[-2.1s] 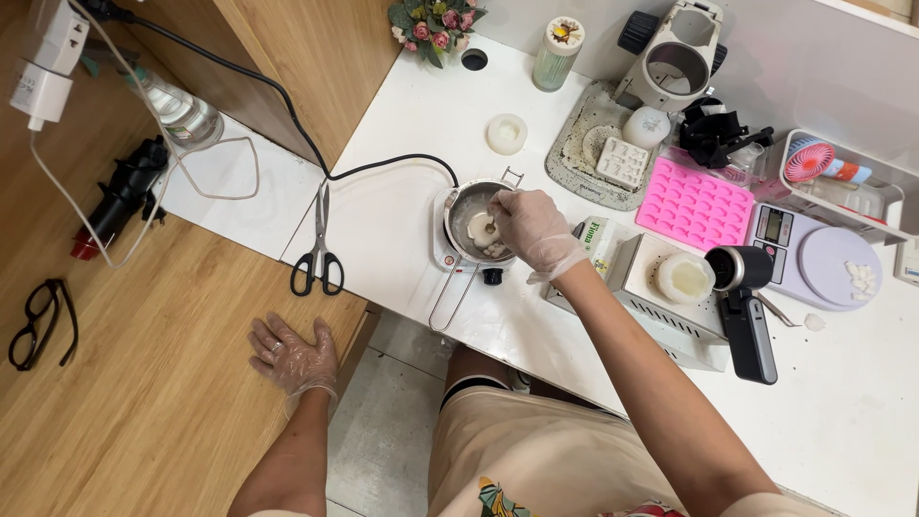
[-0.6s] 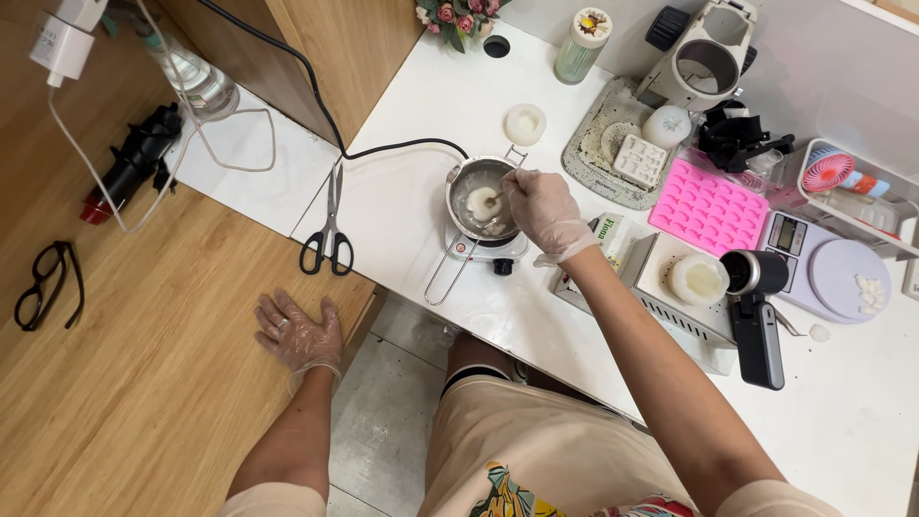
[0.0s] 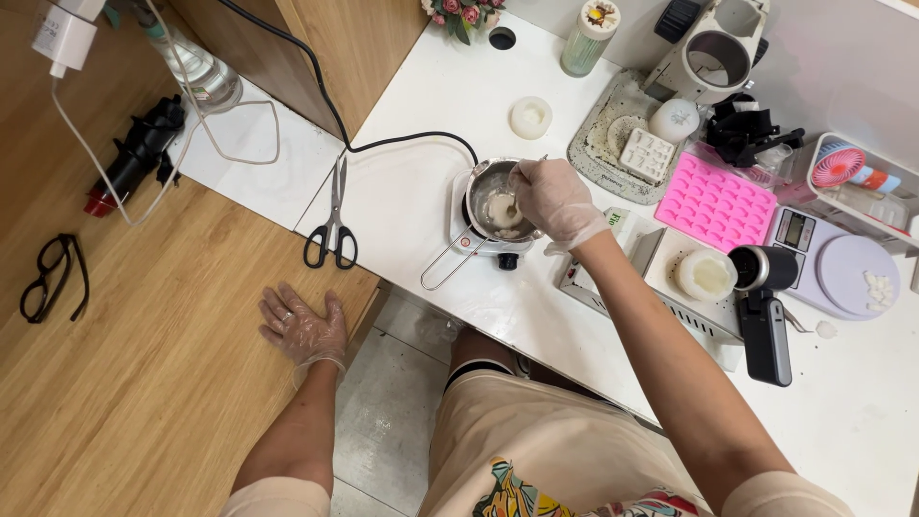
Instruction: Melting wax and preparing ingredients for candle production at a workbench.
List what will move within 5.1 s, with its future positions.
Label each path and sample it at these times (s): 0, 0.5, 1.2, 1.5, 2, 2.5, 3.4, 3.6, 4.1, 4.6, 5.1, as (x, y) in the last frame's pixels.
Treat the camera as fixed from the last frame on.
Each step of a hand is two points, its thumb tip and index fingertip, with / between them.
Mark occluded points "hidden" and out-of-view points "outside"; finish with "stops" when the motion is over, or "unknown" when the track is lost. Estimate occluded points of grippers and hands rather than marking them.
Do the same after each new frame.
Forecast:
small gold metal spoon: (517, 198) (509, 195) (511, 190) (521, 184) (601, 193) (615, 200) (662, 221) (658, 228) (638, 218) (594, 206) (566, 200)
left hand: (331, 292)/(278, 283) (330, 291)/(277, 284) (329, 291)/(276, 283) (329, 291)/(277, 283) (325, 289)/(272, 282) (324, 318)/(272, 313) (453, 319)/(443, 303) (448, 334)/(436, 317) (364, 342)/(307, 306) (372, 345)/(311, 307) (373, 343)/(311, 304)
right hand: (512, 176)/(515, 181) (515, 184)/(515, 187) (518, 177)/(514, 177) (532, 172)/(526, 176) (662, 197)/(642, 196) (674, 207)/(650, 203) (727, 234)/(699, 225) (726, 239)/(698, 230) (703, 225)/(676, 220) (647, 209)/(626, 206) (597, 206)/(578, 200)

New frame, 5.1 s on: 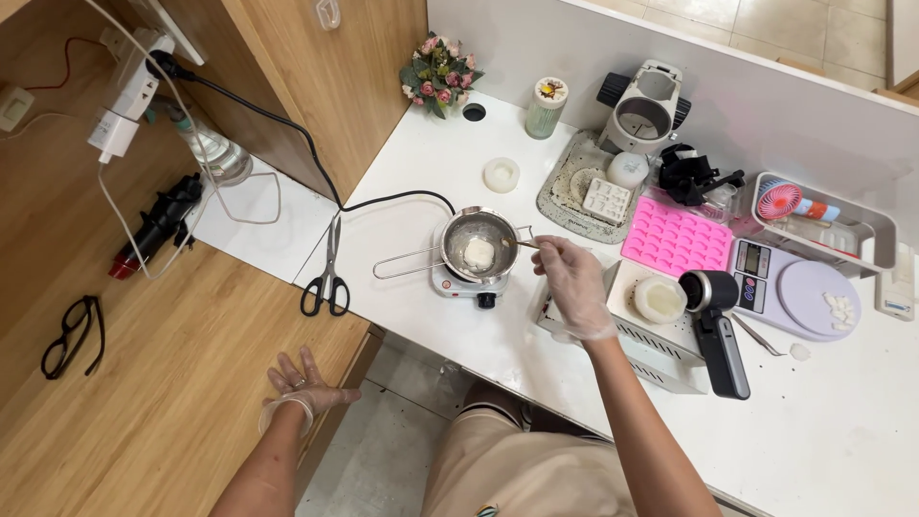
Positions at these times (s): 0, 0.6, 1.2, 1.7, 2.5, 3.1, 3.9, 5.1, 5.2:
small gold metal spoon: (521, 243) (492, 265) (481, 267) (508, 255) (511, 257) (505, 241) stops
right hand: (546, 245)/(533, 242) (504, 260)/(497, 261) (494, 266)/(488, 264) (514, 256)/(509, 250) (540, 248)/(529, 252) (527, 238)/(518, 240) (523, 249)/(519, 246) stops

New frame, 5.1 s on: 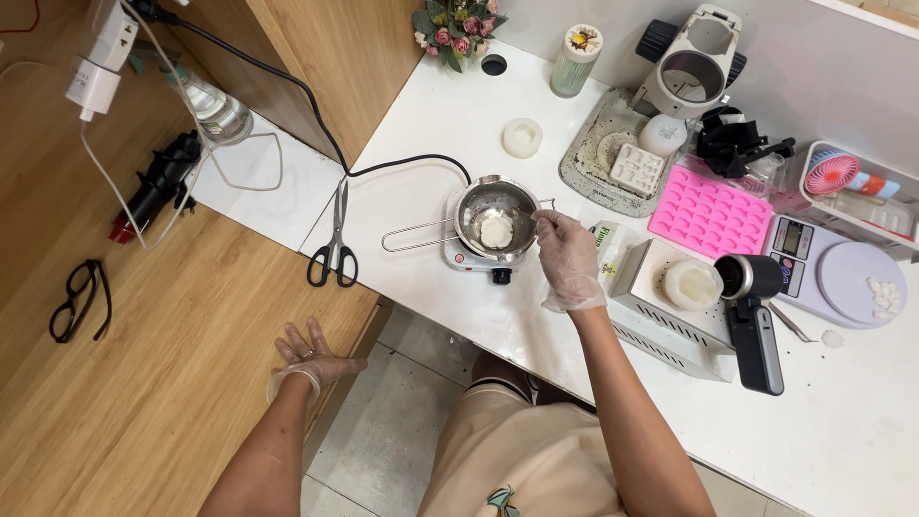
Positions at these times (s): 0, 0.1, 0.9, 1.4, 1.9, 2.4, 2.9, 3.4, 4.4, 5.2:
small gold metal spoon: (524, 215) (523, 215) (495, 215) (499, 213) (526, 226) (531, 213) (528, 216) (527, 223) (528, 231) (507, 220)
right hand: (542, 222)/(537, 216) (542, 223)/(536, 217) (511, 232)/(503, 225) (512, 227)/(507, 222) (542, 225)/(541, 226) (548, 216)/(540, 216) (543, 220)/(537, 220) (551, 221)/(538, 223) (557, 219)/(544, 226) (534, 216)/(520, 220)

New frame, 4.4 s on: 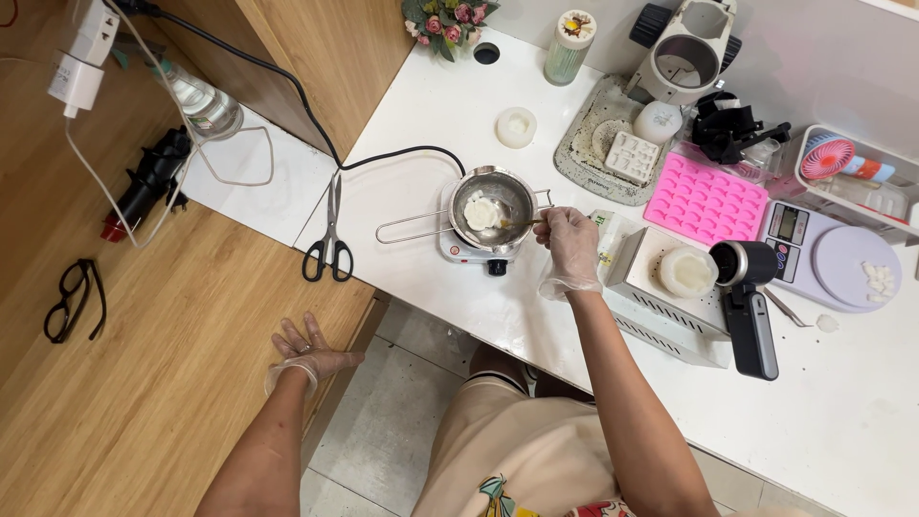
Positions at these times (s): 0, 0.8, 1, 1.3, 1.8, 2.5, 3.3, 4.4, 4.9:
small gold metal spoon: (524, 223) (502, 211) (504, 202) (512, 206) (510, 210) (516, 206) (498, 212) (494, 198) (485, 193)
right hand: (553, 210)/(539, 217) (530, 207)/(515, 211) (525, 211)/(514, 209) (534, 208)/(522, 207) (537, 217)/(529, 217) (538, 221)/(533, 214) (515, 239)/(506, 226) (509, 210)/(502, 200) (500, 203)/(495, 198)

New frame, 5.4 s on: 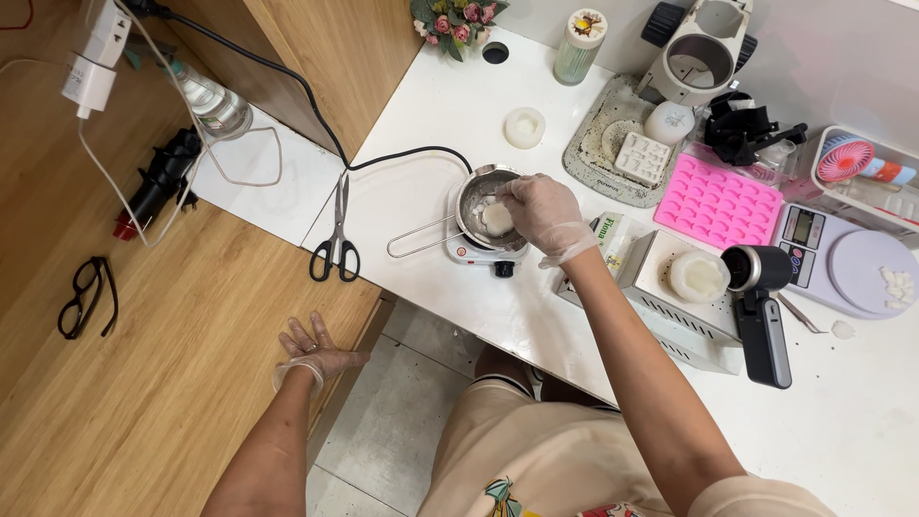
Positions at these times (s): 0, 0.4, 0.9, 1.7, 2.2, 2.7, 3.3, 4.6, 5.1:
small gold metal spoon: (498, 195) (497, 195) (493, 193) (492, 198) (508, 208) (506, 220) (533, 213) (506, 229) (499, 225)
white wax lump: (497, 218) (498, 218) (497, 217) (499, 218) (504, 217) (507, 203) (506, 205) (500, 214) (500, 212)
left hand: (369, 354)/(321, 332) (371, 351)/(317, 322) (364, 374)/(324, 332) (374, 348)/(318, 319) (372, 347)/(316, 322) stops
right hand: (506, 201)/(500, 198) (506, 200)/(500, 198) (504, 197)/(499, 195) (506, 203)/(499, 200) (520, 199)/(517, 202) (515, 218)/(517, 220) (543, 219)/(535, 215) (522, 232)/(518, 226) (516, 236)/(511, 228)

